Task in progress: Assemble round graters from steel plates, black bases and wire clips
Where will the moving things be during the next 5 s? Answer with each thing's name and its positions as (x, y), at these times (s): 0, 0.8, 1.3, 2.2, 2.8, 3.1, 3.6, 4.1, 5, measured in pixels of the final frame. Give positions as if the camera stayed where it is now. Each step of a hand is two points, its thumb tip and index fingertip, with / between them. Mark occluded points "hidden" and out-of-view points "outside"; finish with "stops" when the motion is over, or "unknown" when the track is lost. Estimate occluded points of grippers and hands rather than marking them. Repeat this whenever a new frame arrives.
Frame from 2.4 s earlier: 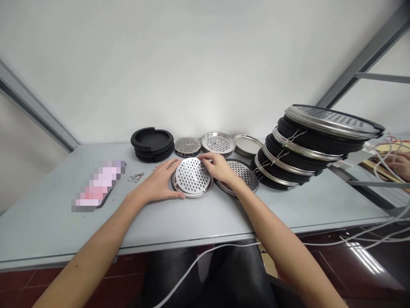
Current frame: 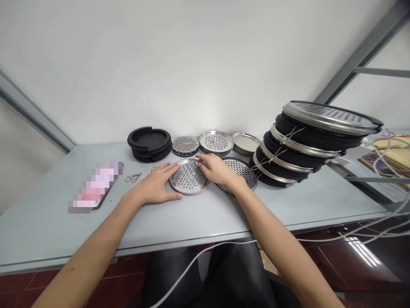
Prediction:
left hand: (182, 197)/(181, 165) (186, 193)/(181, 165) (188, 196)/(183, 164) (189, 197)/(189, 164) (188, 201)/(189, 162) stops
right hand: (199, 164)/(194, 157) (200, 168)/(192, 161) (198, 169)/(191, 163) (189, 171)/(191, 164) (188, 173)/(190, 164) (187, 172)/(190, 166) (187, 173)/(190, 167) (185, 174)/(189, 166) (188, 174)/(189, 170)

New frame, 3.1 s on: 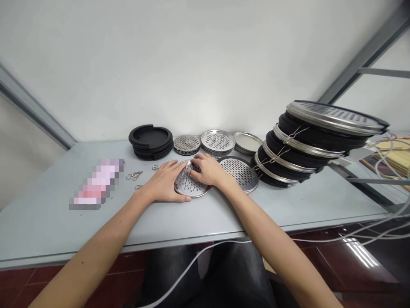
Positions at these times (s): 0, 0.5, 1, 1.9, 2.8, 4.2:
right hand: (188, 170)/(191, 164) (187, 172)/(191, 165) (186, 173)/(190, 165) (188, 173)/(190, 168) (189, 169)/(189, 152) (187, 167)/(192, 168)

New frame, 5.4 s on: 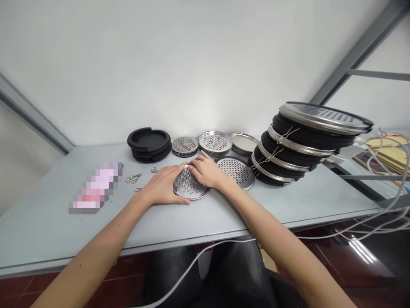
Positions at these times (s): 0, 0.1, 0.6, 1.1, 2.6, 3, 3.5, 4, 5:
perforated steel lid: (215, 141) (215, 141) (215, 141) (215, 141) (214, 140) (214, 140) (215, 139) (216, 136) (186, 153)
left hand: (189, 203)/(187, 163) (189, 204)/(187, 163) (186, 201)/(186, 165) (184, 198)/(184, 164) (184, 194)/(183, 166) unknown
right hand: (188, 167)/(189, 168) (189, 167)/(188, 167) (194, 163)/(189, 157) (193, 167)/(189, 161) (219, 151)/(215, 153) (220, 147)/(214, 148) (220, 147)/(215, 149) (223, 142)/(217, 143) (209, 146)/(208, 148)

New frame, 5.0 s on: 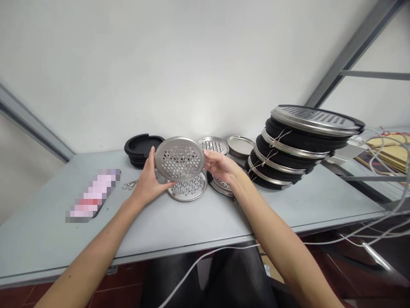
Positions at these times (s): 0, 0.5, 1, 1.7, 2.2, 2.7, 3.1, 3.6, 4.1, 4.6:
round steel tray with red underside: (187, 185) (187, 185) (186, 184) (186, 185) (185, 185) (183, 185) (183, 185) (182, 185) (184, 181) (182, 173)
perforated steel lid: (180, 159) (182, 166) (186, 173) (186, 181) (185, 182) (183, 182) (183, 183) (182, 182) (184, 177) (182, 169)
left hand: (176, 182)/(154, 147) (179, 191)/(162, 151) (182, 196)/(174, 163) (180, 202)/(174, 170) (181, 204)/(177, 169) (178, 204)/(175, 169) (178, 203)/(174, 170) (178, 205)/(177, 172) (179, 196)/(181, 179) (172, 179)/(173, 172)
right hand: (203, 151)/(202, 153) (200, 155)/(197, 150) (197, 160)/(197, 163) (194, 169)/(200, 167) (193, 170)/(198, 169) (191, 171)/(197, 174) (191, 174)/(198, 174) (191, 175)/(196, 174) (191, 172)/(196, 172) (187, 173)/(184, 165)

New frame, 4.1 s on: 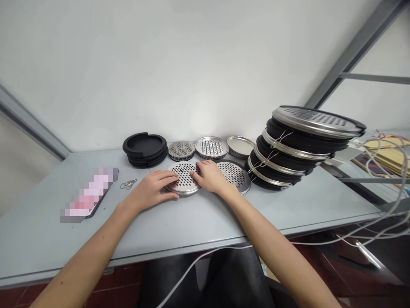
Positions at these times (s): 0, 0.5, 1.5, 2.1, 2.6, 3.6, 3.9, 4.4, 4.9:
round steel tray with red underside: (183, 181) (182, 173) (181, 174) (179, 165) (176, 156) (172, 164) (175, 166) (178, 169) (178, 172)
perforated steel lid: (183, 177) (182, 169) (181, 169) (178, 157) (176, 158) (172, 159) (175, 162) (178, 166) (178, 167)
left hand: (178, 196)/(181, 179) (172, 179)/(173, 171) (169, 179)/(172, 168) (167, 172)/(169, 165) (165, 166)/(164, 160) (164, 168)/(160, 158) (164, 170)/(156, 152) (170, 177)/(171, 165) (168, 176)/(172, 169)
right hand: (191, 172)/(196, 172) (187, 173)/(184, 164) (190, 173)/(183, 166) (193, 165)/(194, 150) (194, 159)/(190, 151) (191, 165)/(189, 161) (195, 163)/(191, 158) (191, 166)/(186, 162) (189, 170)/(186, 156)

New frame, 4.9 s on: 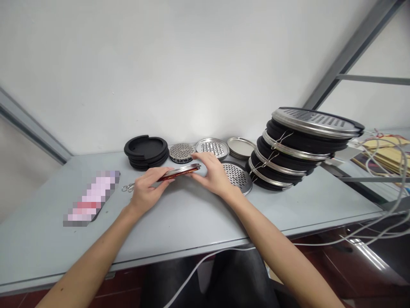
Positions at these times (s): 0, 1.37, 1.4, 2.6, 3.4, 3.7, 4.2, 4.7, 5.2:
round steel tray with red underside: (180, 174) (181, 176) (181, 176) (180, 177) (179, 179) (179, 179) (180, 180) (182, 183) (183, 184)
perforated steel lid: (180, 169) (181, 171) (181, 171) (180, 172) (179, 175) (179, 175) (180, 176) (182, 179) (183, 180)
left hand: (170, 179)/(173, 171) (175, 183)/(179, 172) (175, 183)/(179, 172) (176, 184)/(181, 173) (177, 192)/(174, 168) (178, 192)/(173, 169) (178, 193)/(175, 169) (181, 199)/(177, 169) (182, 203)/(180, 173)
right hand: (190, 172)/(188, 158) (191, 175)/(184, 170) (191, 175)/(184, 170) (191, 177)/(186, 169) (194, 177)/(185, 169) (193, 180)/(186, 170) (184, 197)/(181, 176) (189, 178)/(188, 173) (189, 182)/(189, 176)

